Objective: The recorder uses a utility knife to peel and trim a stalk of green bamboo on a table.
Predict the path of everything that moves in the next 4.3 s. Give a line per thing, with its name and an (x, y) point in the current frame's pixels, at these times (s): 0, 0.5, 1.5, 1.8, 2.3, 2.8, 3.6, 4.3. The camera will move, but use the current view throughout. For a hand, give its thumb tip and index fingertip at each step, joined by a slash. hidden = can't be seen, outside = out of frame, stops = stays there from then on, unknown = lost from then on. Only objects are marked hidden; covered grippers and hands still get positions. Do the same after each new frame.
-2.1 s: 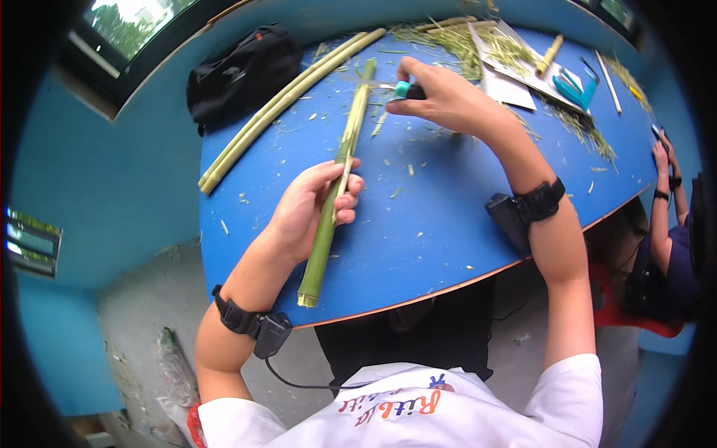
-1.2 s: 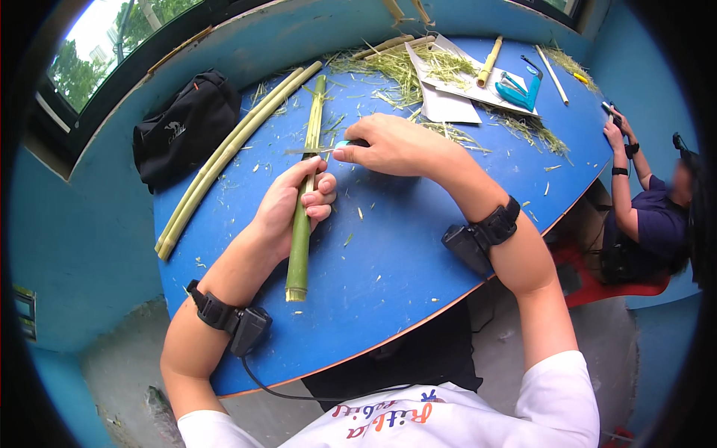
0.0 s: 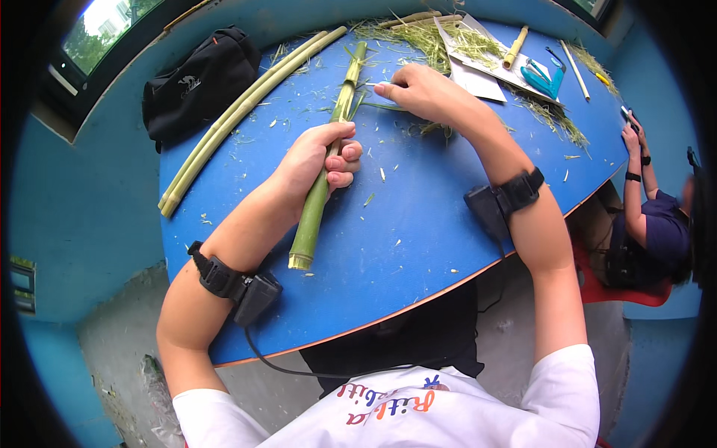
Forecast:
teal and black utility knife: (387, 85) (394, 74) (370, 99) (366, 103) (372, 85) (388, 72) (402, 66) (407, 50)
left hand: (355, 126)/(349, 140) (354, 134)/(345, 148) (341, 124)/(340, 133) (342, 128)/(340, 136) (348, 136)/(349, 136) (351, 136)/(350, 135) (352, 140)/(352, 135) (362, 147)/(360, 142)
right hand: (379, 90)/(410, 101) (382, 78)/(412, 89) (364, 109)/(391, 105) (359, 116)/(388, 113) (364, 91)/(390, 98) (379, 78)/(405, 86) (392, 73)/(417, 82) (387, 63)/(402, 57)

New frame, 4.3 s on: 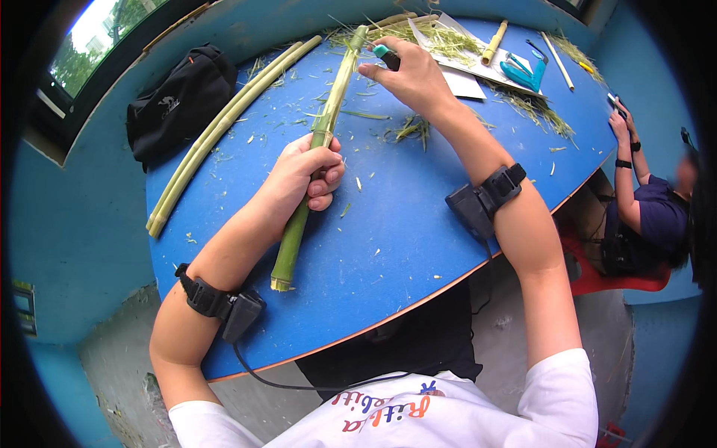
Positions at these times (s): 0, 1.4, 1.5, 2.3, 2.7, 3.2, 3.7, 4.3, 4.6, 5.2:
green bamboo stalk: (316, 159) (313, 174) (317, 173) (324, 176) (319, 174) (313, 174) (306, 166) (312, 169) (321, 176) (331, 178)
teal and black utility knife: (385, 55) (375, 83) (378, 79) (372, 91) (365, 87) (364, 89) (358, 84) (361, 93) (380, 75) (387, 71)
left hand: (343, 156)/(341, 151) (341, 149)/(329, 157) (343, 150)/(331, 157) (346, 147)/(338, 153) (338, 142)/(330, 150) (328, 138)/(325, 152) (323, 132)/(322, 148) (331, 138)/(326, 148) (345, 144)/(332, 151) (360, 155)/(339, 150)
right hand: (365, 70)/(381, 63) (357, 89)/(390, 98) (360, 86)/(392, 95) (359, 98)/(402, 106) (353, 92)/(397, 102) (350, 94)/(393, 103) (344, 90)/(378, 96) (344, 106)/(377, 111) (367, 81)/(396, 86) (369, 77)/(406, 86)

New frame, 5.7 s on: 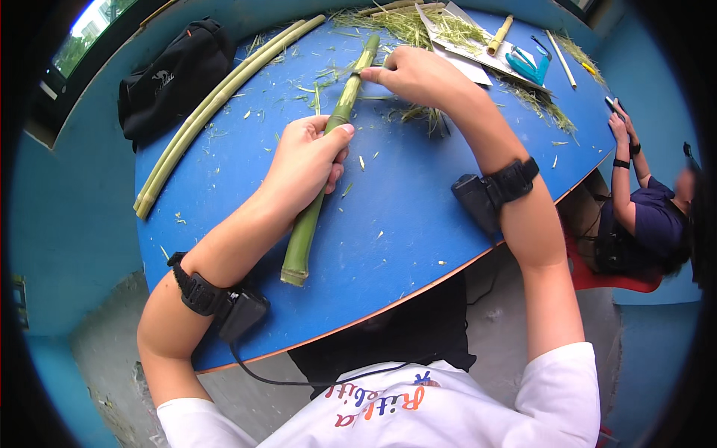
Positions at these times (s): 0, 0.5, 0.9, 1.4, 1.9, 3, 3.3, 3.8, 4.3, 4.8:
green bamboo stalk: (326, 159) (326, 158) (324, 158) (320, 158) (315, 162) (304, 160) (301, 159) (301, 154) (303, 157) (292, 153)
teal and black utility knife: (379, 69) (380, 71) (382, 58) (371, 64) (375, 65) (383, 62) (377, 63) (375, 57) (360, 78) (356, 61)
left hand: (358, 131)/(352, 145) (351, 126)/(347, 144) (352, 128)/(349, 144) (344, 121)/(344, 140) (335, 121)/(344, 132) (321, 119)/(345, 130) (315, 119)/(341, 128) (313, 120)/(339, 130) (316, 118)/(340, 128) (313, 115)/(321, 130)
right hand: (362, 78)/(406, 89) (364, 79)/(398, 87) (364, 61)/(396, 71) (357, 71)/(388, 76) (361, 70)/(398, 84) (364, 67)/(394, 79) (362, 67)/(391, 77) (361, 61)/(387, 67) (344, 81)/(388, 91) (341, 62)/(376, 74)

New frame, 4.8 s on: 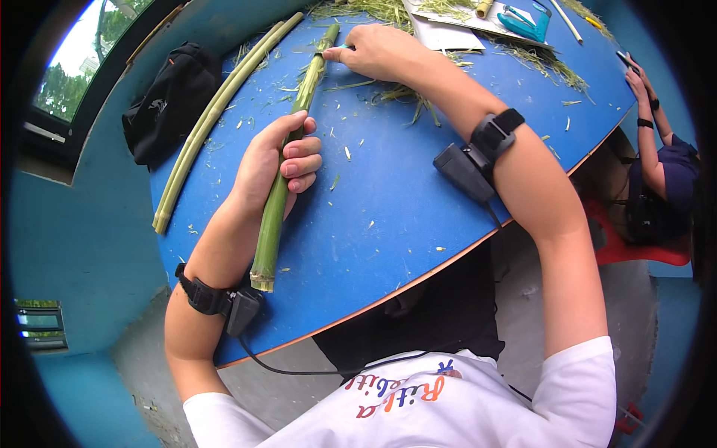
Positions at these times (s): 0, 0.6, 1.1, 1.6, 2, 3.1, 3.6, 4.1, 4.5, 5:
green bamboo stalk: (289, 152) (287, 155) (295, 156) (302, 159) (326, 159) (360, 99) (369, 92) (400, 94) (360, 132) (363, 127)
teal and black utility knife: (344, 48) (356, 41) (358, 38) (356, 45) (378, 34) hidden hidden hidden (398, 77) (407, 84)
left hand: (303, 112)/(313, 125) (308, 111)/(310, 127) (312, 109)/(319, 125) (324, 111)/(322, 128) (345, 117)/(330, 137) (367, 86)/(363, 93) (381, 87)/(377, 85) (388, 87)/(397, 87) (391, 115)/(377, 101) (367, 104)/(383, 109)
right hand: (327, 52)/(369, 57) (338, 48)/(378, 51) (341, 47)/(375, 47) (339, 54)/(387, 57) (348, 50)/(395, 54) (383, 55)/(407, 58) (383, 44)/(405, 52) (429, 44)/(426, 40) (387, 82)/(425, 86) (395, 97)/(432, 94)

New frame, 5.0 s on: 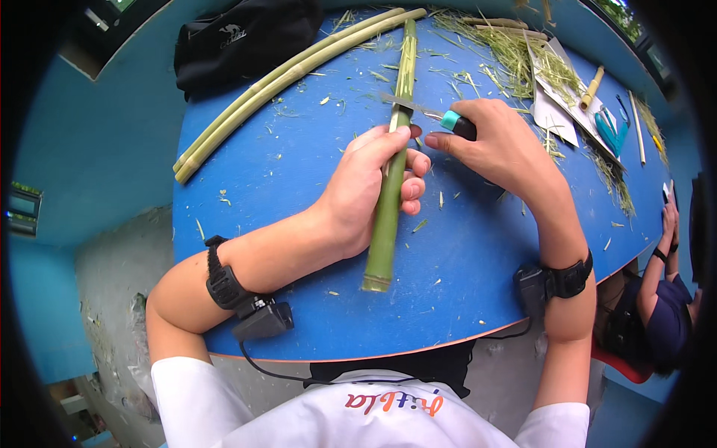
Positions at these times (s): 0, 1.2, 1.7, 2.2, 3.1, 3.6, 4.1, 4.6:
green bamboo stalk: (398, 151) (428, 161) (416, 160) (417, 153) (405, 124) (395, 107) (403, 121) (418, 131)
teal and black utility knife: (456, 123) (467, 107) (468, 114) (465, 111) (443, 85) (425, 60) (438, 50) (487, 44)
left hand: (412, 132)/(424, 141) (453, 186)/(458, 167) (417, 148)/(443, 168) (416, 142)/(431, 170) (406, 121)/(415, 143) (391, 115)/(403, 136) (399, 130)/(412, 152) (411, 137)/(421, 162)
right hand: (439, 132)/(475, 142) (460, 115)/(479, 121) (476, 129)/(480, 129) (475, 124)/(481, 122) (458, 101)/(462, 98) (441, 79)/(443, 76) (453, 62)/(455, 61) (465, 57)/(482, 65)

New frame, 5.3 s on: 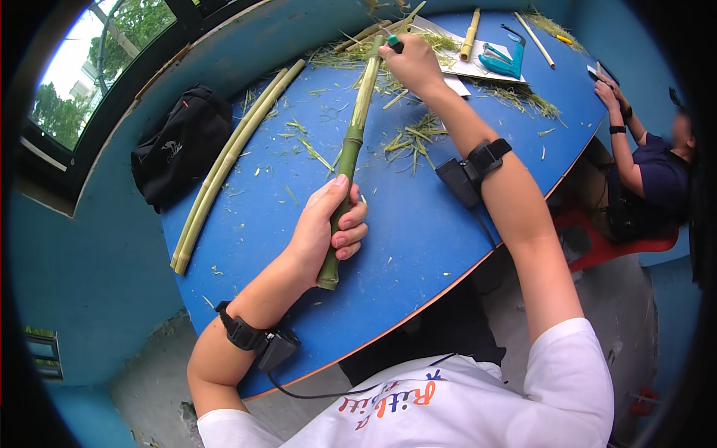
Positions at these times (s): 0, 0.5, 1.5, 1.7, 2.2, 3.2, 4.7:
green bamboo stalk: (348, 160) (340, 162) (328, 178) (327, 178) (330, 180) (333, 173) (331, 174)
teal and black utility knife: (395, 44) (388, 66) (356, 106) (352, 105) (349, 92) (366, 108) (332, 62)
left hand: (344, 176)/(356, 199) (346, 176)/(359, 191) (322, 171)/(345, 179) (324, 171)/(344, 181) (331, 175)/(346, 187) (335, 166)/(348, 179) (336, 170)/(349, 186)
right hand: (380, 49)/(392, 53) (379, 81)/(397, 79) (336, 117)/(373, 117) (336, 118)/(368, 118) (336, 102)/(363, 100) (354, 115)/(382, 114) (328, 78)/(333, 78)

